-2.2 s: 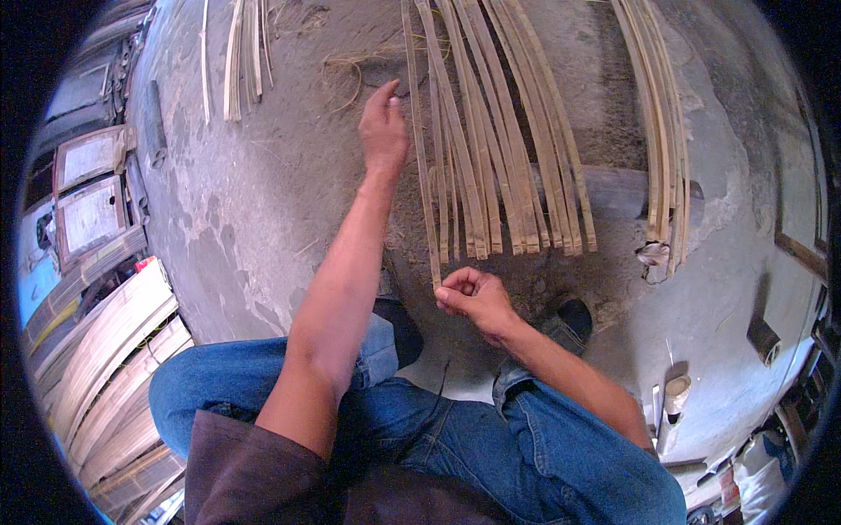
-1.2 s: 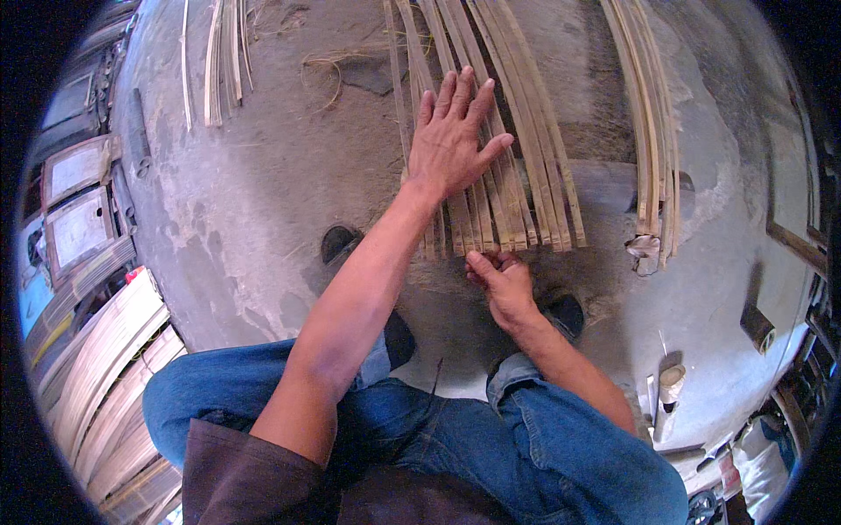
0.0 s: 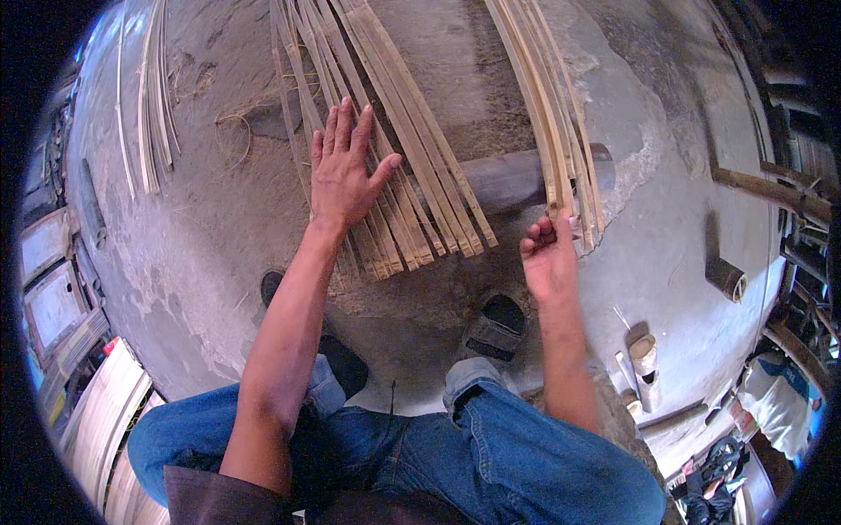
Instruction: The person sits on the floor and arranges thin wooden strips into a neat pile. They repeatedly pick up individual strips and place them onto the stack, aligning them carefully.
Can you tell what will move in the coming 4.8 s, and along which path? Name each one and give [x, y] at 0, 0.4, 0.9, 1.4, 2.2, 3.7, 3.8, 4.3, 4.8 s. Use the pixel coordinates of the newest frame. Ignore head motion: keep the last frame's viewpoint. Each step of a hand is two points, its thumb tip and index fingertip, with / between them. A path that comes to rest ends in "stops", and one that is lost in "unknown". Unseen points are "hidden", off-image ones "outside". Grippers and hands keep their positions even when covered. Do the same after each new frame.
thin bamboo strip: [539, 112] [479, 52] [547, 20] [381, 42] [426, 127] stops
right hand: [561, 214]/[551, 212] [517, 206]/[507, 193] [606, 198]/[613, 180] [478, 237]/[471, 213] [455, 262]/[461, 265] [383, 286]/[391, 276] [383, 287]/[388, 277] [370, 291]/[371, 283] [374, 286]/[375, 282]

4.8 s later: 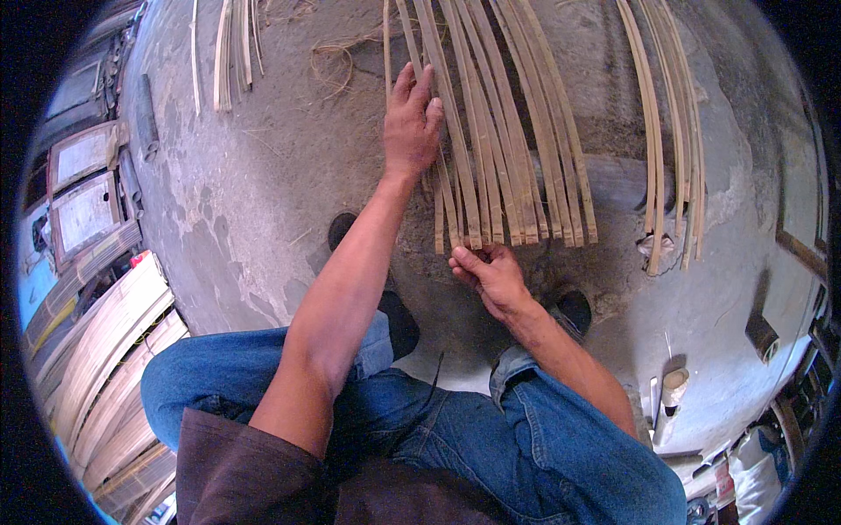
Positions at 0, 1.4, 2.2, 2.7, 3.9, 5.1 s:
thin bamboo strip: [647, 112] [647, 112] [647, 112] [647, 112] outside [552, 88]
left hand: [430, 99]/[422, 69] [469, 106]/[457, 75] [499, 127]/[493, 74] [497, 126]/[506, 83] [514, 141]/[501, 88] unknown
right hand: [457, 252]/[457, 247] [531, 241]/[529, 235] [516, 241]/[519, 239] [502, 243]/[507, 237] [663, 294]/[649, 237] [582, 258]/[586, 255]

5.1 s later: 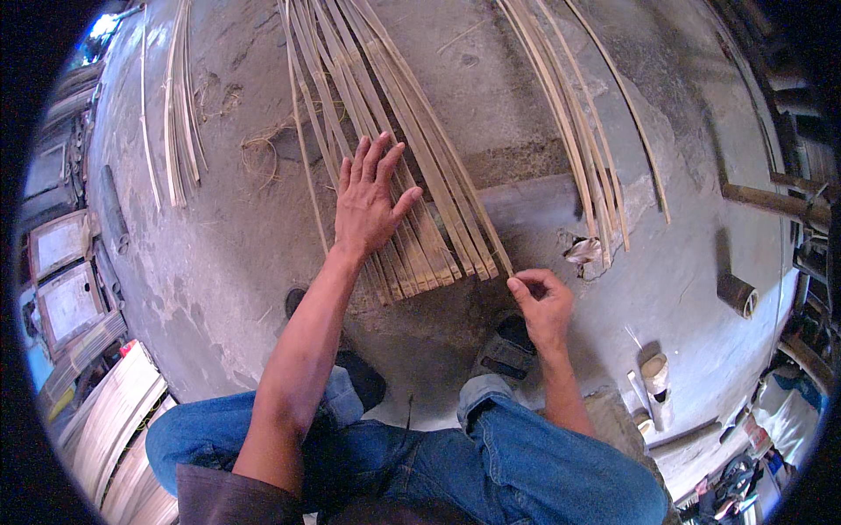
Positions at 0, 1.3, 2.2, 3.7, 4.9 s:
thin bamboo strip: [594, 125] [594, 125] [599, 122] [472, 120] [468, 141]
right hand: [512, 285]/[518, 280] [482, 281]/[483, 271] [614, 258]/[620, 249] [523, 264]/[529, 256] [487, 273]/[496, 256]

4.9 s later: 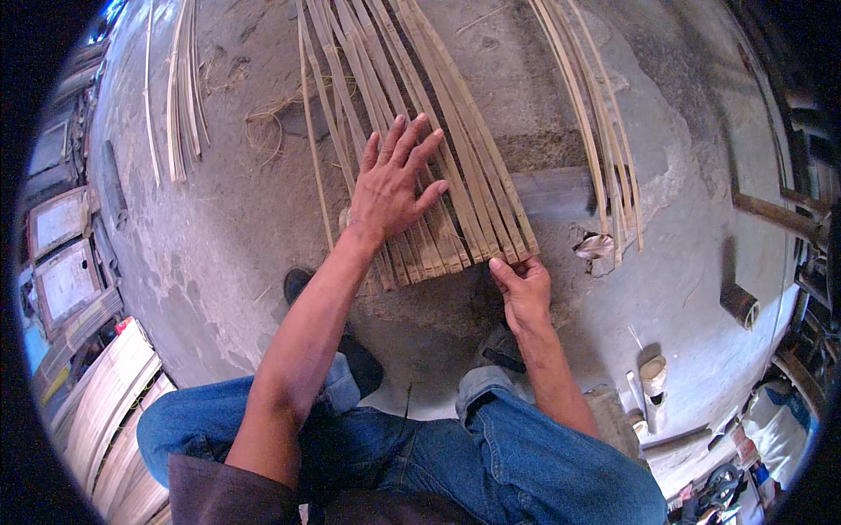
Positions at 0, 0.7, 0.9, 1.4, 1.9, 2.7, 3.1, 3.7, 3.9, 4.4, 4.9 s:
thin bamboo strip: hidden hidden hidden [579, 117] [548, 126] [528, 72] [523, 71] [462, 85] [479, 106] [483, 112] [480, 122]
thin bamboo strip: hidden hidden hidden hidden [565, 115] [577, 94] stops
right hand: [493, 262]/[503, 245] [514, 254]/[515, 252] [520, 256]/[519, 254] [544, 246]/[540, 245] [571, 261]/[564, 261] [562, 247]/[549, 235] [550, 266]/[547, 254] [537, 243]/[538, 242] [539, 240]/[539, 239] [535, 258]/[540, 250] [538, 241]/[548, 235]

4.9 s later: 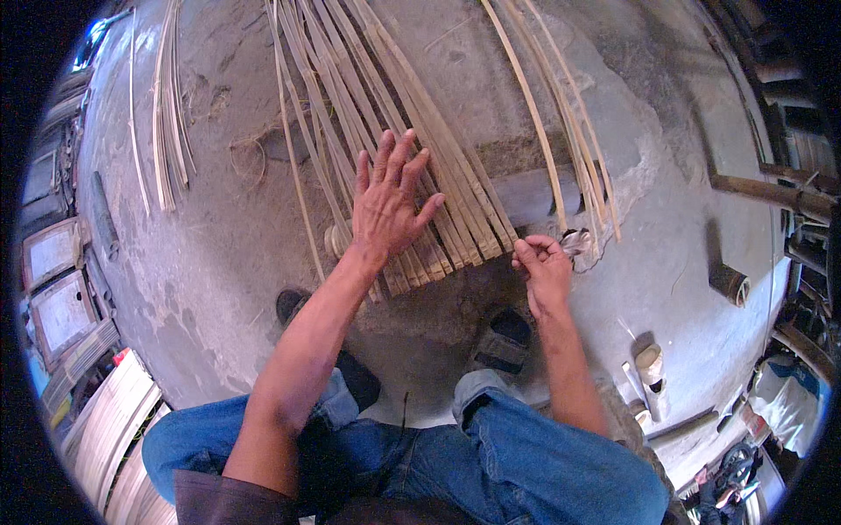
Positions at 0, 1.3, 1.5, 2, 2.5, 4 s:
thin bamboo strip: [532, 112] outside outside [427, 44] [473, 116] [466, 139]
left hand: [439, 195]/[426, 151] [444, 210]/[461, 168] [446, 208]/[461, 168] [446, 212]/[459, 171] [445, 206]/[460, 167] [434, 191]/[433, 146]
right hand: [519, 244]/[528, 237] [527, 170]/[516, 147] [532, 234]/[513, 202] [522, 221]/[525, 197] [528, 252]/[529, 243] [488, 264]/[485, 264]

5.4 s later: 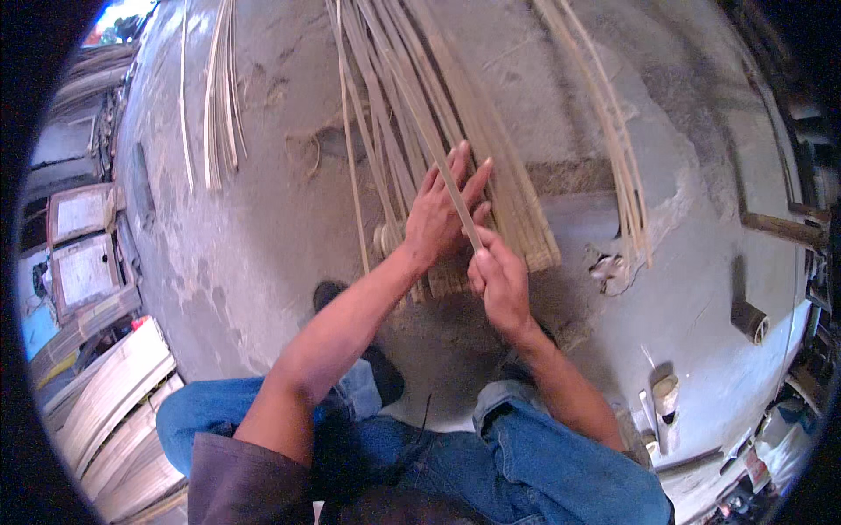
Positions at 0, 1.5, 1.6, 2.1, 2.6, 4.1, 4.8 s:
thin bamboo strip: [423, 125] [411, 198] [409, 200] [407, 203] [409, 204] [394, 220] [386, 222]
left hand: [482, 207]/[488, 163] [485, 205]/[488, 162] [486, 205]/[489, 162] [487, 205]/[489, 163] [484, 200]/[478, 153] [360, 160]/[369, 160] [362, 164]/[366, 159]
right hand: [482, 254]/[466, 237] [460, 348]/[455, 318] [458, 355]/[452, 323] [458, 358]/[451, 327] [458, 356]/[454, 324] [417, 315]/[424, 302] [408, 311]/[414, 306]

